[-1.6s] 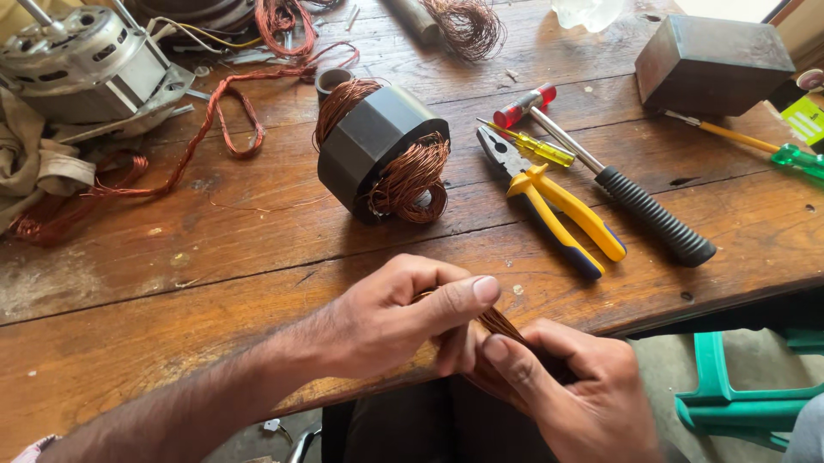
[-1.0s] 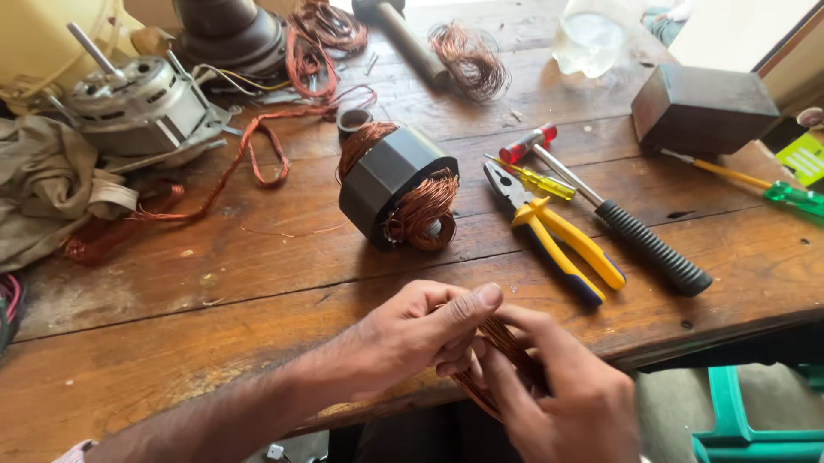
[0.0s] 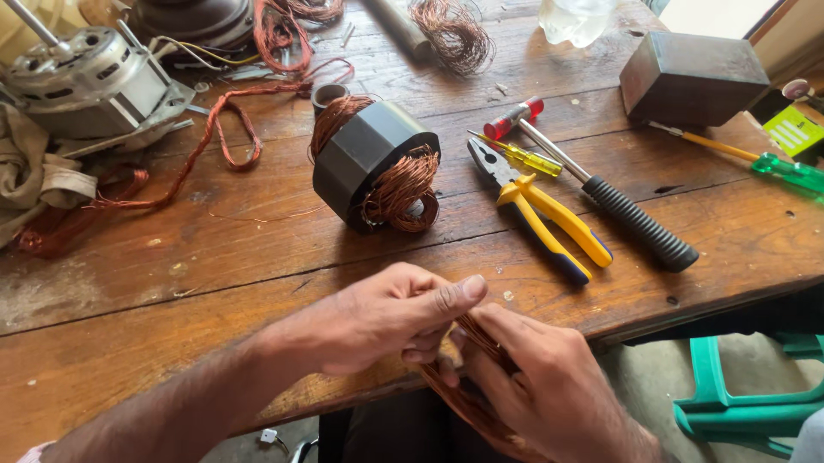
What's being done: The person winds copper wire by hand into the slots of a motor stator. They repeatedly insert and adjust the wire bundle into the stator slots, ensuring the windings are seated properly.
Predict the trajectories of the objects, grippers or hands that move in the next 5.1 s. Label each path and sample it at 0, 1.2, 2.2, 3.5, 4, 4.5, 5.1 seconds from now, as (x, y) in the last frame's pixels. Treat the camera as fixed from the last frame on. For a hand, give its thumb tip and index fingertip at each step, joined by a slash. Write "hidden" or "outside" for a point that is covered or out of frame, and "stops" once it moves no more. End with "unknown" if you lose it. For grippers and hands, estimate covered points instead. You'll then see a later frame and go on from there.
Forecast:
motor stator with copper windings: (375, 163) (375, 163) (375, 163) (375, 163) (375, 163) (370, 159) (356, 171)
looped copper wire bundle: (470, 367) (468, 295) (463, 286) (435, 245) (425, 233) (434, 243) (413, 235)
left hand: (470, 289)/(444, 343) (434, 225)/(442, 283) (410, 214)/(422, 270) (259, 108)/(274, 116) (282, 119)/(346, 138) (320, 78)/(364, 117) (293, 98)/(341, 139)
right hand: (480, 358)/(469, 319) (448, 363)/(473, 317) (465, 349)/(475, 312) (433, 304)/(444, 279) (412, 282)/(425, 244) (430, 296)/(443, 269) (382, 263)/(395, 222)

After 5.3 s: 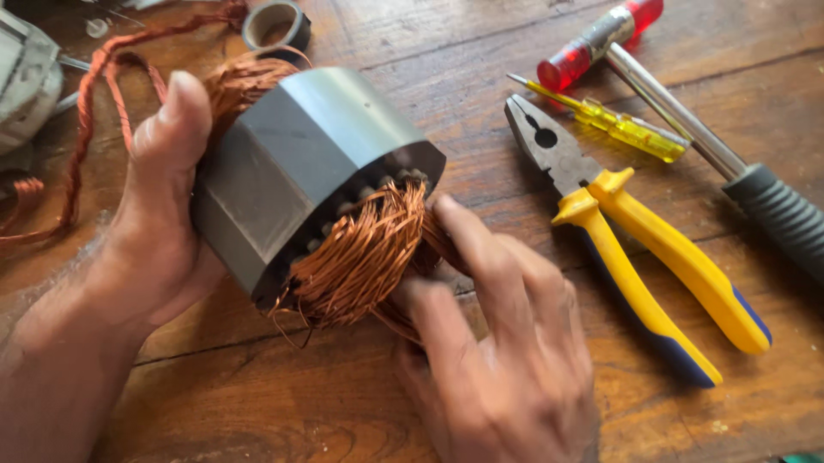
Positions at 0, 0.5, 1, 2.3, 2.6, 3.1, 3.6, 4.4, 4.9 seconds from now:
looped copper wire bundle: (415, 280) (417, 301) (408, 254) (415, 277) (414, 271) (422, 273) (398, 263) (410, 259) (411, 258)
left hand: (170, 75)/(308, 100) (246, 207)/(286, 153) (259, 169)/(309, 148) (256, 189)/(305, 123) (251, 166)/(272, 68) (262, 193)/(301, 79) (253, 181)/(306, 85) (278, 159)/(292, 77) (278, 181)/(304, 119)
right hand: (413, 335)/(410, 273) (401, 335)/(388, 283) (388, 315)/(387, 280) (374, 334)/(377, 272) (382, 333)/(365, 261) (385, 338)/(385, 279) (384, 283)/(383, 266) (413, 289)/(376, 227) (400, 313)/(370, 266)

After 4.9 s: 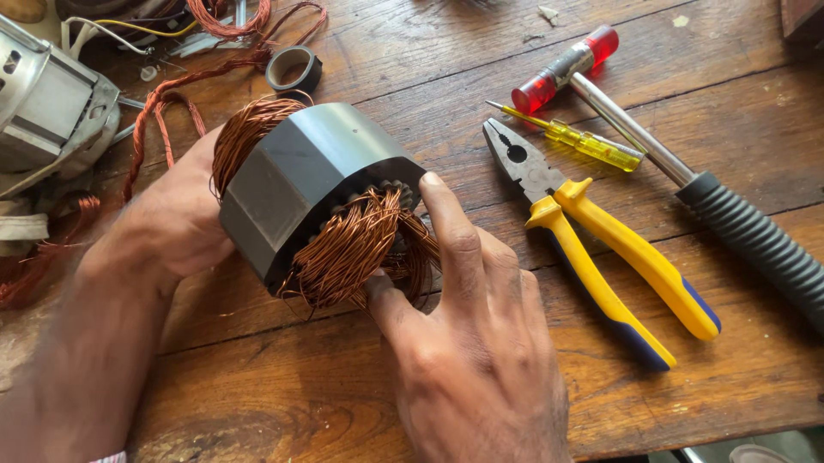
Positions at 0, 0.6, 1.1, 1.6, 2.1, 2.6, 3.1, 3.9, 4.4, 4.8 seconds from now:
left hand: (293, 196)/(317, 142) (270, 204)/(309, 168) (288, 195)/(310, 121) (267, 187)/(287, 112) (289, 207)/(316, 148) (270, 190)/(280, 95) (279, 185)/(275, 91) (289, 199)/(303, 110) (298, 196)/(286, 104) (281, 194)/(300, 101)
right hand: (397, 310)/(370, 269) (403, 313)/(349, 256) (403, 315)/(392, 283) (413, 308)/(383, 235) (401, 336)/(367, 280) (404, 317)/(379, 271) (381, 297)/(339, 236) (382, 308)/(364, 249) (365, 308)/(392, 273) (417, 325)/(348, 238)

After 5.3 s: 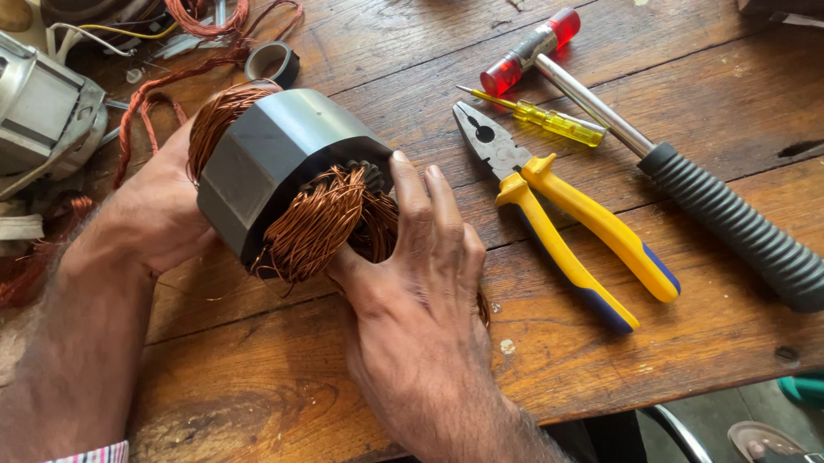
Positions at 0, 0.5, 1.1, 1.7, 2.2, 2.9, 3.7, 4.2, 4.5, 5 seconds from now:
motor stator with copper windings: (292, 180) (298, 185) (305, 181) (344, 147) (356, 124) (354, 123) (352, 123) (356, 124) (361, 119) (355, 122)
looped copper wire bundle: (373, 231) (382, 258) (386, 245) (409, 236) (402, 204) (399, 192) (499, 253) (503, 257) (506, 259) (393, 216)
left hand: (264, 191)/(289, 105) (272, 193)/(291, 161) (283, 192)/(291, 178) (287, 201)/(284, 119) (316, 160)/(328, 150) (317, 159)/(324, 138) (322, 158)/(330, 142) (324, 163)/(337, 146) (324, 156)/(333, 125) (318, 151)/(332, 131)
right hand: (373, 294)/(311, 221) (407, 327)/(359, 273) (348, 281)/(359, 240) (368, 253)/(387, 219) (375, 231)/(391, 189) (372, 223)/(395, 178) (363, 213)/(387, 182) (370, 210)/(394, 176) (373, 209)/(399, 175) (371, 219)/(393, 175)

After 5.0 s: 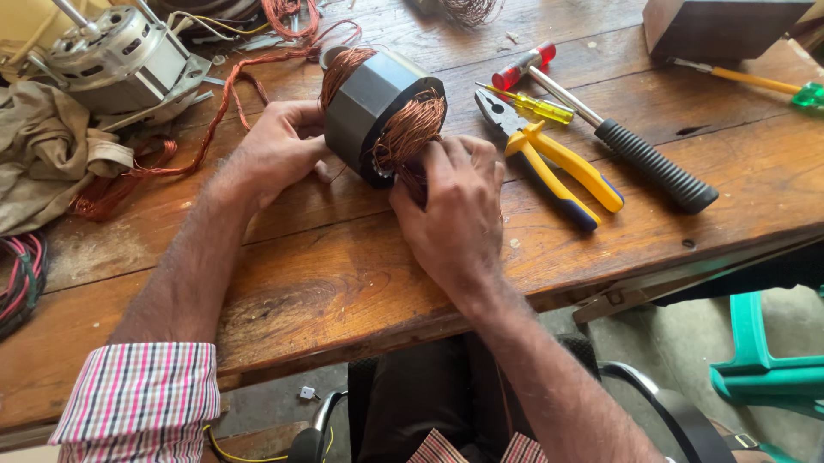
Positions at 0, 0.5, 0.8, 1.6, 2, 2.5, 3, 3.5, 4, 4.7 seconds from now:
motor stator with copper windings: (382, 116) (383, 117) (362, 120) (374, 122) (367, 121) (349, 139) (319, 187) (325, 188) (336, 180) (334, 179)
looped copper wire bundle: (413, 183) (419, 183) (412, 180) (421, 180) (417, 184) (409, 195) (411, 201) (409, 205) (413, 195) (412, 198)
left hand: (352, 135)/(361, 123) (358, 137)/(366, 122) (335, 133)/(338, 103) (338, 134)/(315, 99) (316, 138)/(330, 141) (299, 149)/(311, 164) (268, 191)/(286, 190) (266, 189)/(289, 185) (270, 175)/(293, 173) (269, 133)/(290, 120)
right hand: (396, 183)/(416, 150) (402, 196)/(406, 170) (408, 224)/(406, 187) (411, 217)/(413, 179) (412, 210)/(415, 191) (394, 225)/(406, 177) (385, 234)/(397, 211) (387, 233)/(394, 214) (391, 237)/(380, 191) (400, 248)/(391, 206)

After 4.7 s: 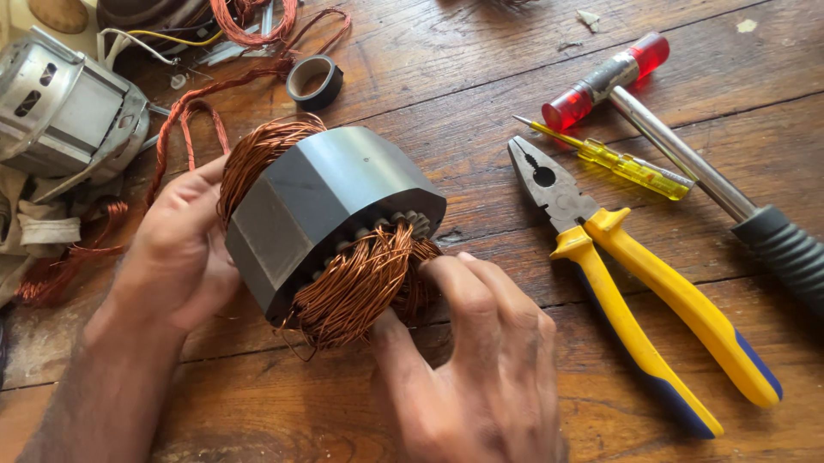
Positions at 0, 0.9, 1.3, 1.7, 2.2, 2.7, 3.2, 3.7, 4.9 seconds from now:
motor stator with copper windings: (332, 226) (340, 220) (343, 216) (351, 205) (374, 174) (384, 170) (384, 175) (384, 166) (370, 161)
looped copper wire bundle: (415, 289) (430, 286) (428, 291) (424, 294) (448, 258) (462, 240) (464, 238) (451, 244) (421, 252)
left hand: (240, 182)/(274, 153) (318, 218)/(303, 136) (321, 220)/(288, 137) (293, 195)/(255, 149) (300, 178)/(321, 166) (298, 106)/(358, 77) (256, 97)/(383, 68) (292, 96)/(375, 86) (336, 136)/(353, 152)
right hand: (393, 363)/(380, 308) (393, 341)/(360, 271) (384, 344)/(384, 302) (397, 339)/(400, 291) (409, 284)/(415, 238) (420, 245)/(434, 205) (423, 242)/(441, 213) (410, 246)/(432, 207) (415, 293)/(411, 231)

